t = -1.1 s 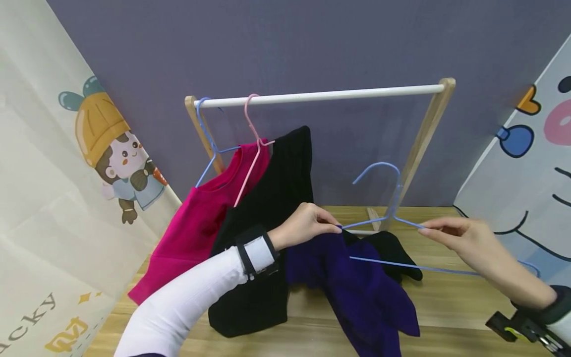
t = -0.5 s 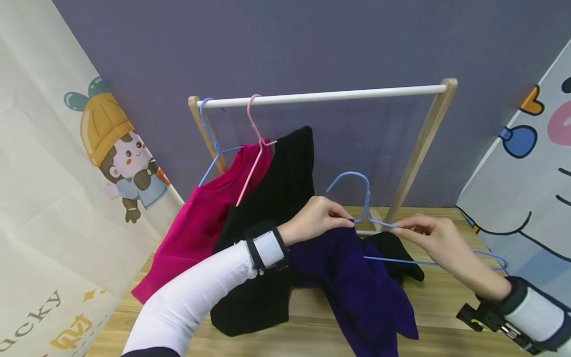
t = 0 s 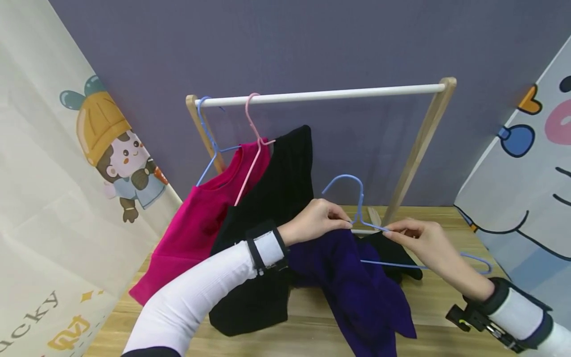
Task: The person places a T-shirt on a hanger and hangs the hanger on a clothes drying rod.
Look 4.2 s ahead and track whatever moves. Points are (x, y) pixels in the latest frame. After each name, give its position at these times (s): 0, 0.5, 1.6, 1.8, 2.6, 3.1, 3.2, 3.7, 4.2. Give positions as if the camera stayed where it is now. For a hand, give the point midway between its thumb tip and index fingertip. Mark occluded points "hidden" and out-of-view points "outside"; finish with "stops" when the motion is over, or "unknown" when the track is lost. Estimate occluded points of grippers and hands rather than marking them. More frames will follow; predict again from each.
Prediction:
purple T-shirt: (357, 286) (354, 283) (342, 275) (345, 272) (358, 266) (355, 269) (354, 270) (356, 279) (356, 283)
blue plastic hanger: (360, 221) (354, 220) (334, 210) (331, 211) (323, 216) (323, 228) (324, 229) (336, 232) (346, 242)
left hand: (354, 226) (349, 224) (330, 215) (327, 216) (317, 223) (318, 234) (318, 235) (330, 239) (340, 247)
right hand: (390, 231) (380, 249) (379, 298) (394, 284) (449, 261) (443, 255) (434, 251) (399, 238) (383, 256)

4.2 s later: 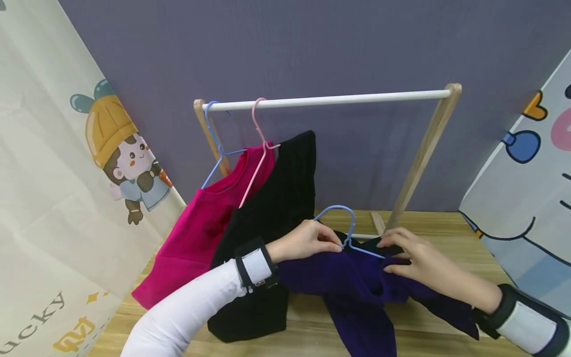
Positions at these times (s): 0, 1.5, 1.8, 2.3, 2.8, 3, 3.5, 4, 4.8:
purple T-shirt: (361, 288) (379, 290) (375, 303) (374, 292) (373, 279) (379, 261) (380, 221) (387, 198) (378, 208)
blue plastic hanger: (351, 246) (392, 246) (399, 262) (390, 237) (380, 210) (392, 186) (401, 140) (415, 112) (407, 138)
left hand: (345, 251) (320, 253) (329, 242) (331, 213) (325, 218) (324, 223) (320, 235) (319, 237) (319, 242)

